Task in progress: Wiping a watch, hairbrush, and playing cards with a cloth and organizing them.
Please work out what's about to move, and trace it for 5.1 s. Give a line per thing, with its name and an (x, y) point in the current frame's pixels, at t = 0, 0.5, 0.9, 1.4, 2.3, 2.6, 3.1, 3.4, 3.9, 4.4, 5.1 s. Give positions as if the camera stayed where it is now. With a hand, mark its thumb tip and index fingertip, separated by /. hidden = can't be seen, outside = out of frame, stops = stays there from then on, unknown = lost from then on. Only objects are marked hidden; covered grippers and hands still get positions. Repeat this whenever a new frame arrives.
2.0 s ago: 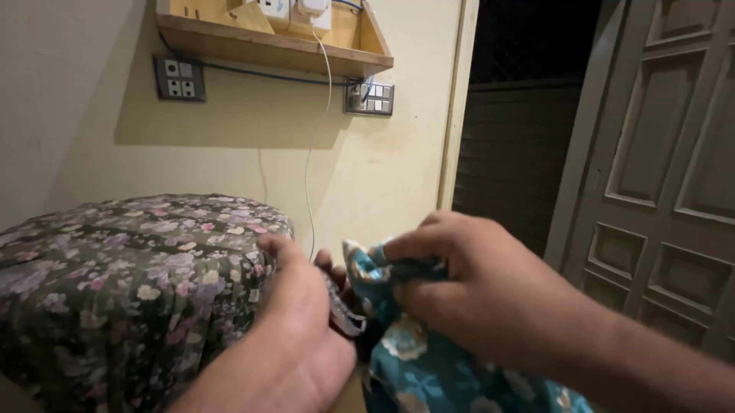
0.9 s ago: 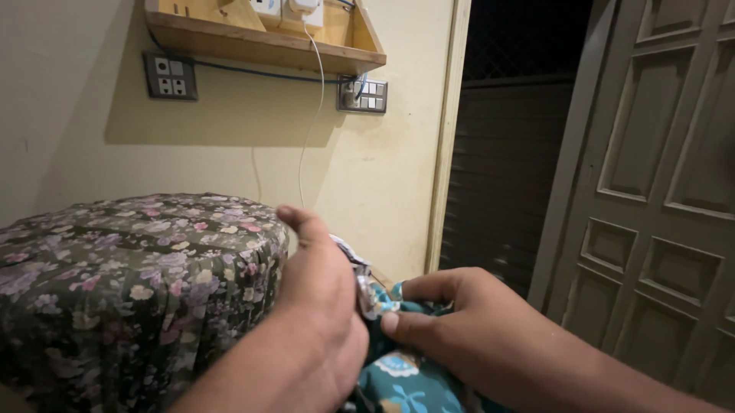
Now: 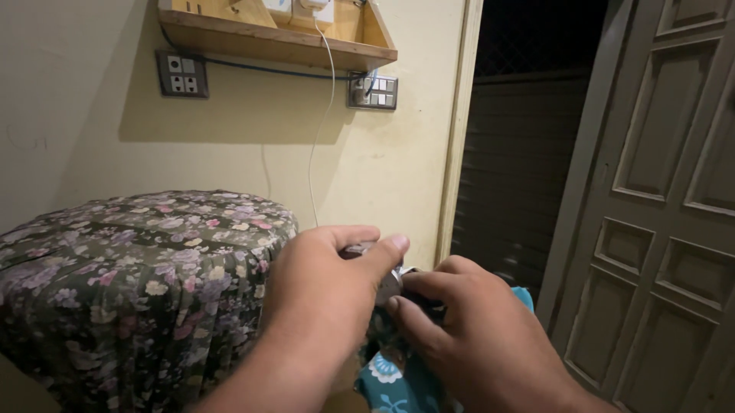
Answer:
silver metal wristwatch: (384, 279) (398, 290) (396, 297) (394, 288) (413, 320) (414, 323) (411, 334) (401, 332) (415, 339) (414, 314) (396, 331)
teal floral cloth: (408, 367) (416, 371) (416, 374) (451, 361) (460, 372) (462, 373) (447, 378) (449, 381) (436, 385) (446, 380) (516, 314)
left hand: (397, 238)/(381, 245) (387, 252)/(386, 270) (388, 249)/(369, 228) (376, 229)/(356, 210) (420, 265)/(393, 228) (419, 273)/(389, 222) (415, 266)/(340, 239) (411, 254)/(337, 203) (444, 313)/(410, 293) (408, 258)/(399, 291) (376, 231)/(403, 277)
right hand: (401, 312)/(406, 297) (406, 316)/(414, 297) (403, 327)/(412, 308) (420, 300)/(426, 298) (426, 277)/(433, 309) (432, 282)/(439, 307) (427, 292)/(433, 315) (422, 299)/(430, 320) (425, 319)/(424, 338) (430, 327)/(433, 337) (500, 201)/(496, 208)

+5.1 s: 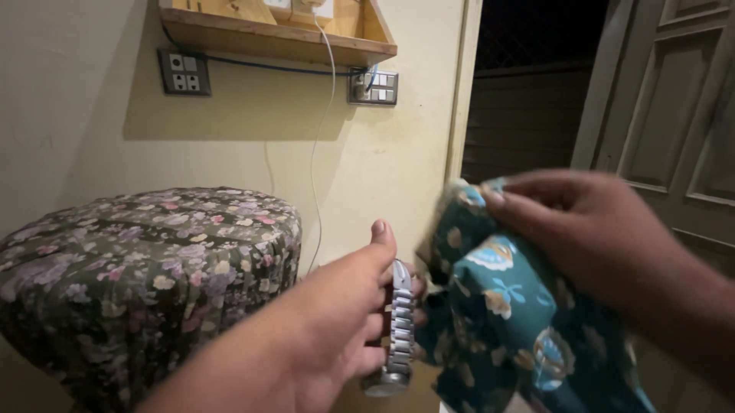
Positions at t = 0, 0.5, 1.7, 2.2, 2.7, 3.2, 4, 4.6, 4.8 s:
silver metal wristwatch: (397, 333) (385, 282) (378, 241) (383, 216) (387, 221) (375, 265) hidden hidden (401, 313)
teal floral cloth: (517, 315) (468, 363) (466, 353) (469, 320) (472, 309) (477, 328) (470, 339) (460, 353) (471, 347)
left hand: (377, 233)/(404, 278) (331, 196)/(385, 241) (320, 162)/(373, 210) (327, 141)/(385, 194) (349, 143)/(428, 192) (340, 207)/(378, 207) (375, 171)/(404, 234) (380, 170)/(395, 233) (381, 169)/(391, 232)
right hand: (501, 203)/(497, 209) (428, 313)/(420, 299) (412, 277)/(409, 260) (414, 225)/(406, 214) (419, 206)/(413, 195) (439, 231)/(433, 221) (425, 256)/(419, 245) (424, 290)/(417, 281) (432, 277)/(426, 269)

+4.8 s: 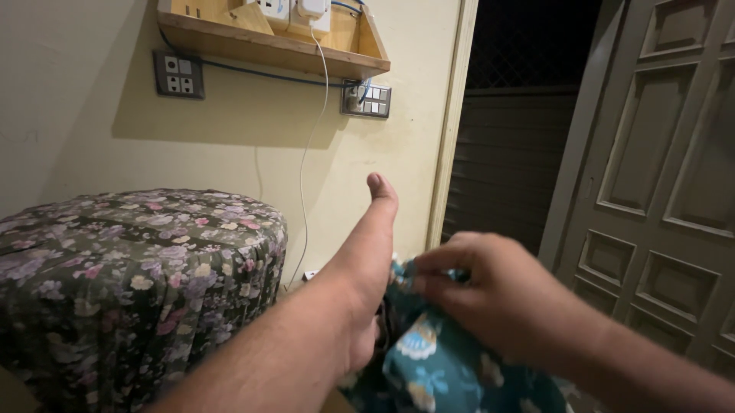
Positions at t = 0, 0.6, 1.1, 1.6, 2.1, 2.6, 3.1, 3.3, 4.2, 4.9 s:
silver metal wristwatch: (385, 325) hidden hidden hidden hidden (362, 368) (366, 353) (346, 375) (335, 305) (334, 261)
teal floral cloth: (454, 361) (438, 363) (457, 355) (457, 386) (448, 392) (480, 330) (463, 373) (471, 374) (423, 347) (402, 342)
left hand: (371, 178)/(380, 242) (376, 163)/(371, 237) (374, 160)/(370, 223) (369, 175)/(366, 233) (377, 164)/(387, 220) (381, 300)/(380, 310) (395, 341)/(405, 353) (411, 344)/(408, 350) (343, 225)/(383, 258) (367, 178)/(356, 239)
right hand: (417, 290)/(412, 280) (404, 299)/(405, 295) (424, 260)/(418, 252) (420, 299)/(415, 290) (410, 306)/(412, 302) (444, 222)/(441, 216) (412, 290)/(413, 281) (422, 288)/(419, 279) (421, 299)/(413, 287) (393, 273)/(383, 271)

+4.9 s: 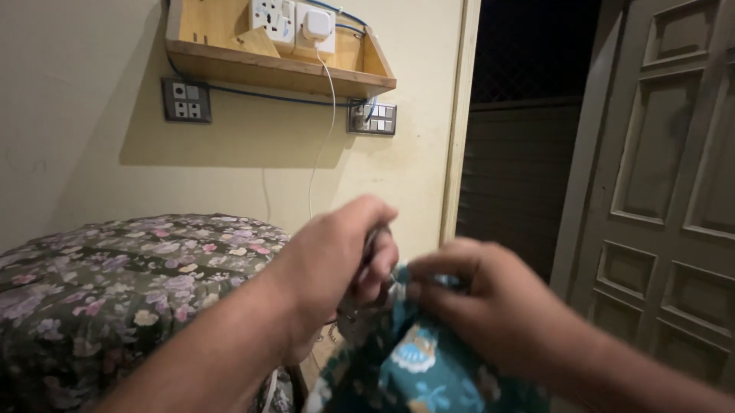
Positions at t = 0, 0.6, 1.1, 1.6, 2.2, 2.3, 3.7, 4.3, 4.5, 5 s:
silver metal wristwatch: (361, 287) (348, 235) (335, 252) (328, 268) (355, 261) (354, 258) (343, 393) (337, 380) (343, 376) (304, 273)
teal floral cloth: (425, 361) (447, 326) (437, 337) (444, 331) (450, 342) (447, 342) (447, 316) (442, 311) (440, 306) (403, 313)
left hand: (387, 208)/(381, 265) (294, 190)/(285, 225) (307, 192)/(314, 223) (286, 204)/(291, 230) (336, 187)/(367, 211) (335, 182)/(368, 203) (400, 256)/(429, 314) (415, 256)/(423, 315) (396, 238)/(418, 300) (277, 219)/(312, 243)
right hand: (413, 295)/(402, 293) (422, 224)/(406, 217) (394, 234)/(381, 222) (420, 238)/(408, 229) (397, 246)/(381, 237) (394, 251)/(376, 242) (470, 222)/(450, 221) (500, 232)/(406, 290) (474, 233)/(421, 284) (390, 311)/(393, 297)

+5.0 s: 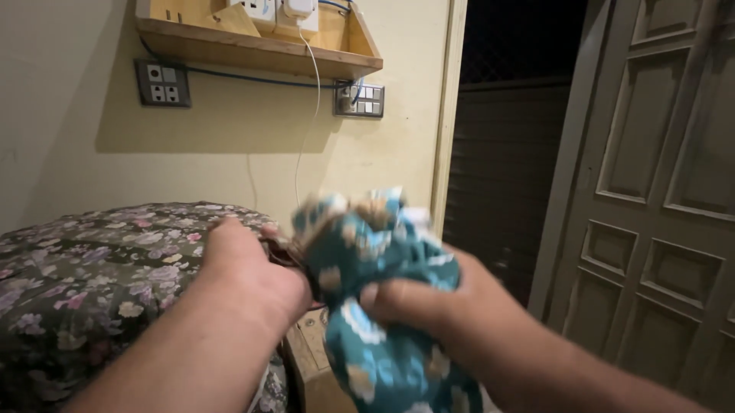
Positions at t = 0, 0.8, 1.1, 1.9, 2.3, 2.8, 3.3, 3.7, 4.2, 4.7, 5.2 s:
silver metal wristwatch: (289, 258) (333, 206) (353, 223) (358, 296) (383, 256) (394, 269) (407, 276) (413, 277) (411, 279) (411, 286) (407, 286)
teal floral cloth: (390, 298) (402, 326) (416, 310) (445, 301) (395, 356) (425, 349) (436, 336) (440, 340) (441, 339) (452, 327) (453, 323)
left hand: (260, 202)/(297, 227) (277, 170)/(302, 174) (353, 183)/(353, 201) (344, 191)/(355, 220) (406, 223)/(407, 219) (408, 205)/(392, 215) (416, 189)/(402, 243) (426, 217)/(410, 223) (417, 240)/(406, 226) (391, 259)/(398, 251) (337, 345)/(357, 347)
right hand: (375, 297)/(382, 281) (413, 272)/(374, 312) (448, 234)/(391, 259) (474, 233)/(435, 274) (430, 312)/(393, 322) (461, 312)/(431, 320) (480, 305)/(441, 311) (484, 304)/(443, 313) (488, 294)/(446, 295) (500, 284)/(461, 282) (512, 278)/(470, 278)

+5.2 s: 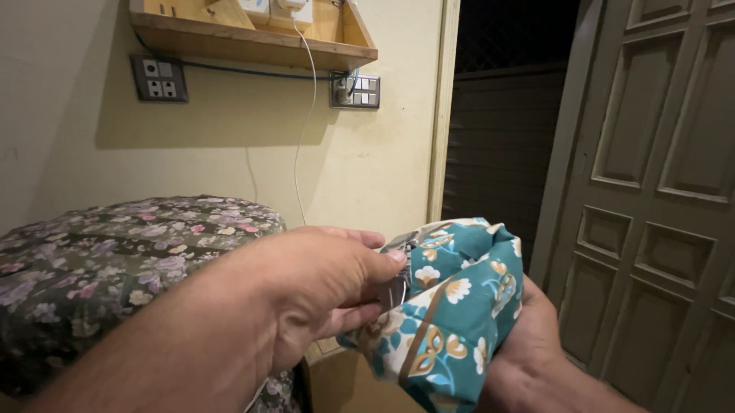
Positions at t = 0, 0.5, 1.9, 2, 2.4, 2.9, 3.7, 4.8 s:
silver metal wristwatch: (396, 273) (395, 265) (386, 241) (386, 267) (383, 257) (382, 272) (344, 276) (311, 239)
teal floral cloth: (446, 310) (451, 305) (409, 334) (403, 344) (408, 338) (405, 334) (406, 322) (386, 315)
left hand: (325, 334)/(347, 336) (378, 273)/(395, 301) (373, 193)/(382, 222) (371, 201)/(378, 228) (375, 230)/(370, 226) (390, 246)/(377, 259) (274, 307)/(336, 247) (316, 200)/(330, 216)
right hand: (503, 262)/(461, 264) (498, 250)/(456, 251) (471, 281)/(432, 290) (457, 298)/(418, 303) (474, 305)/(443, 308) (468, 290)/(424, 300) (473, 271)/(435, 282) (454, 270)/(424, 276)

